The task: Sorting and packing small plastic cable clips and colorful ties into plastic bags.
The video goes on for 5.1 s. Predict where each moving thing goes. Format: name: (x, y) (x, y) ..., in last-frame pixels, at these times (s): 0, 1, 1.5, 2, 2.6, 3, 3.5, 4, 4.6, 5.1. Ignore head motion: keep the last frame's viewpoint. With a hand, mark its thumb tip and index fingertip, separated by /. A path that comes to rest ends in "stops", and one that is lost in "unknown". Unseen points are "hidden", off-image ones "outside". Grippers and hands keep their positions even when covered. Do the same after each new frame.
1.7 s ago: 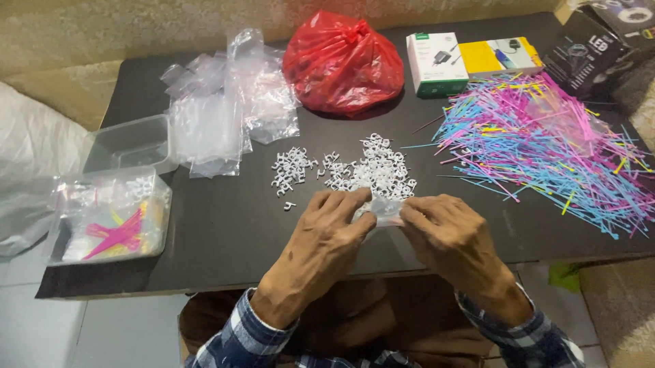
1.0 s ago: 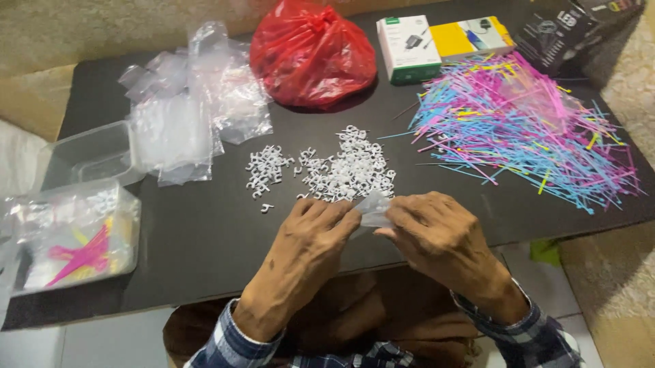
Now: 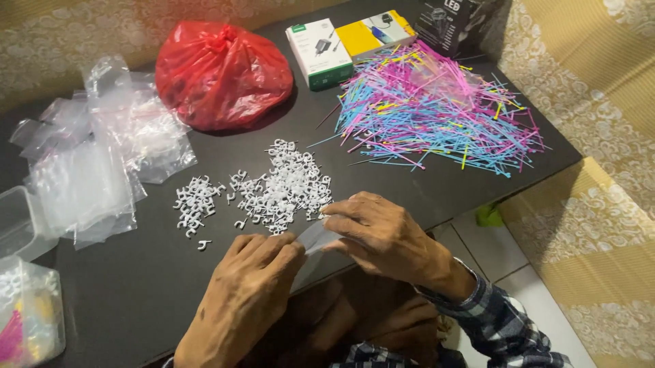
small clear plastic bag: (315, 241) (321, 229) (316, 231) (312, 234) (317, 233) (312, 235) (314, 235) (311, 234) (301, 238) (277, 246)
bunch of blue cable ties: hidden hidden hidden hidden hidden hidden (409, 122) (402, 152) (379, 178) (379, 178)
left hand: (282, 256)/(296, 263) (296, 244)/(294, 249) (289, 247)/(287, 253) (279, 247)/(282, 255) (288, 247)/(289, 255) (288, 252)/(285, 257) (284, 253)/(283, 257) (285, 250)/(283, 257) (272, 253)/(269, 264) (248, 265)/(246, 277)
right hand: (321, 246)/(328, 227) (435, 121)/(419, 113) (413, 120)/(406, 111) (409, 141)/(401, 132) (422, 145)/(409, 136) (413, 147)/(406, 144) (409, 139)/(409, 131) (405, 140)/(400, 140) (400, 146)/(397, 147) (391, 151)/(385, 156)

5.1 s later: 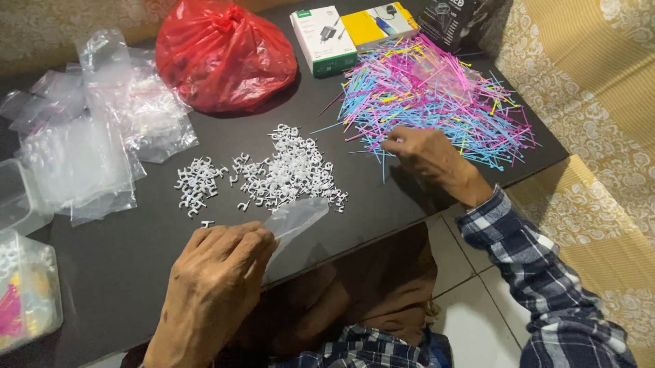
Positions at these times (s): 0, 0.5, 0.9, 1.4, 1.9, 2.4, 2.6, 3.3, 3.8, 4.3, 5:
small clear plastic bag: (296, 221) (295, 218) (287, 217) (291, 216) (290, 214) (287, 214) (287, 210) (281, 222) (273, 212) (282, 211) (300, 210)
bunch of blue cable ties: (384, 166) (385, 174) hidden hidden hidden (374, 178) (367, 155) (289, 205) hidden hidden hidden
left hand: (267, 239)/(266, 249) (271, 237)/(264, 246) (263, 235)/(259, 244) (265, 233)/(261, 241) (262, 232)/(260, 244) (258, 233)/(257, 240) (252, 227)/(251, 245) (261, 223)/(263, 234) (248, 228)/(237, 248) (262, 227)/(250, 240) (277, 223)/(269, 233)
right hand: (397, 139)/(391, 144) (375, 161)/(399, 158) (404, 154)/(405, 157) (439, 138)/(431, 132) (425, 149)/(427, 154) (382, 160)/(389, 167) (385, 152)/(378, 150) (314, 186)/(314, 195) (304, 153)/(303, 159) (368, 103)/(371, 112) (391, 104)/(390, 102)

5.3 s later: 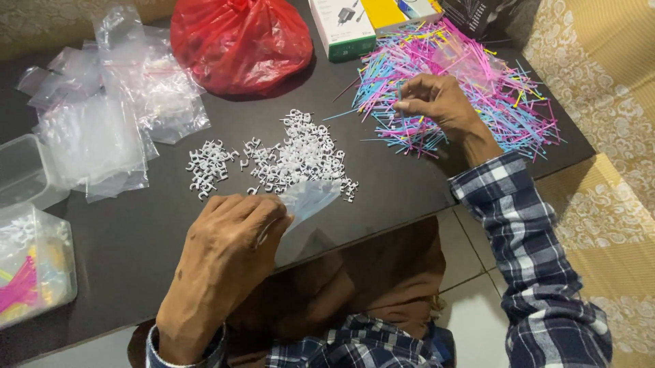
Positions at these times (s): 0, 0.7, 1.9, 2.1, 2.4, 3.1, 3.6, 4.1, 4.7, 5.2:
small clear plastic bag: (308, 200) (302, 204) (283, 204) (273, 205) (274, 204) (278, 201) (274, 203) (268, 198) (272, 195) (277, 200)
bunch of blue cable ties: hidden (362, 142) (344, 135) (341, 134) (341, 132) hidden hidden (364, 135) (369, 132) (274, 196)
left hand: (285, 213)/(275, 222) (275, 217)/(266, 229) (260, 218)/(243, 238) (254, 219)/(238, 238) (254, 220)/(238, 234) (259, 215)/(242, 230) (256, 217)/(239, 234) (254, 210)/(234, 229) (258, 211)/(258, 211) (265, 207)/(268, 206)
right hand: (397, 104)/(399, 98) (391, 110)/(388, 108) (355, 143)/(355, 140) (353, 140)/(362, 138) (352, 136)/(357, 133) (339, 134)/(339, 133) (341, 137)/(347, 138) (355, 111)/(358, 110) (356, 116)/(351, 111) (282, 182)/(272, 191)

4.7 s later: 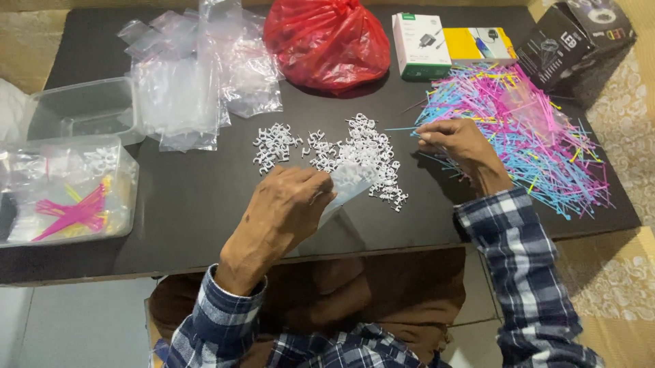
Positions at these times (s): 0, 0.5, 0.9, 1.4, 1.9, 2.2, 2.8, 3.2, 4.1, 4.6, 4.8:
small clear plastic bag: (347, 186) (350, 192) (351, 195) (351, 190) (356, 188) (361, 189) (362, 191) (364, 191) (355, 189) (352, 186) (345, 181)
bunch of blue cable ties: (430, 153) (353, 187) (352, 187) hidden hidden hidden hidden hidden hidden hidden hidden
left hand: (329, 198)/(331, 197) (337, 196)/(340, 196) (342, 198)/(344, 200) (328, 198)/(331, 201) (334, 195)/(320, 204) (341, 197)/(329, 203) (344, 196)/(334, 200) (343, 199)/(332, 204) (340, 192)/(325, 202) (333, 191)/(327, 195) (327, 184)/(314, 191)
right hand: (422, 136)/(419, 131) (369, 176)/(356, 182) (373, 182)/(371, 183) (422, 125)/(414, 121) (440, 118)/(438, 117) (435, 114)/(434, 115) (468, 162)/(450, 157) (427, 156)/(440, 152) (444, 149)/(445, 138) (435, 159)/(435, 158) (436, 155)/(431, 157)

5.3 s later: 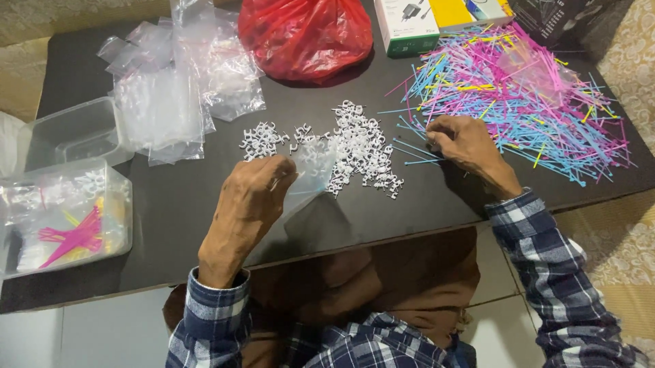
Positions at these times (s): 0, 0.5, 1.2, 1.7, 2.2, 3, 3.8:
small clear plastic bag: (310, 172) (308, 173) (310, 176) (313, 177) (318, 177) (319, 177) (318, 184)
left hand: (291, 178)/(295, 178) (286, 179)/(289, 177) (292, 184)/(294, 180) (288, 188)/(293, 186) (292, 188)/(298, 188) (294, 188)/(299, 186) (298, 183)/(291, 201)
right hand: (430, 136)/(424, 131) (433, 135)/(426, 127) (424, 158)/(426, 146) (432, 154)/(427, 141) (436, 166)/(431, 159) (443, 137)/(437, 131) (361, 159)/(348, 168)

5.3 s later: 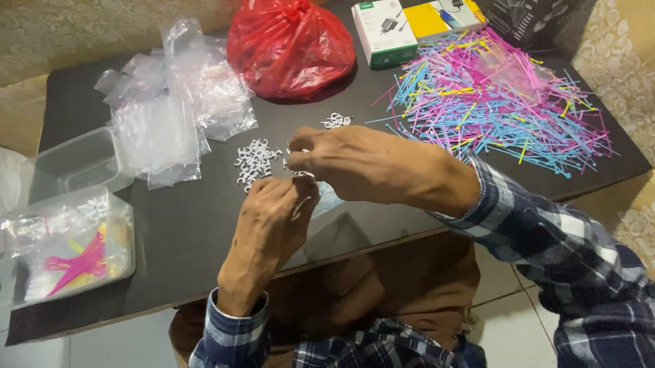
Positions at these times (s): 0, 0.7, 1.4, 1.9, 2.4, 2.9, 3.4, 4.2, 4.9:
small clear plastic bag: (325, 199) (328, 185) (336, 191) (333, 186) (335, 183) (329, 181) (334, 179) stops
bunch of blue cable ties: hidden hidden hidden (383, 156) (386, 144) (389, 133) (379, 126) hidden hidden
left hand: (311, 200)/(312, 201) (306, 194)/(311, 195) (317, 196)/(326, 192) (311, 194)/(317, 193) (315, 193)/(319, 193) (309, 194)/(312, 194) (312, 189)/(317, 190) (316, 190)/(322, 192) (320, 192)/(320, 185)
right hand: (329, 165)/(299, 171) (345, 162)/(338, 164) (341, 174)/(333, 180) (389, 159)/(389, 142) (392, 148)/(395, 140) (394, 141)/(403, 138) (397, 130)/(383, 126) (355, 133)/(349, 139) (424, 122)/(424, 126)

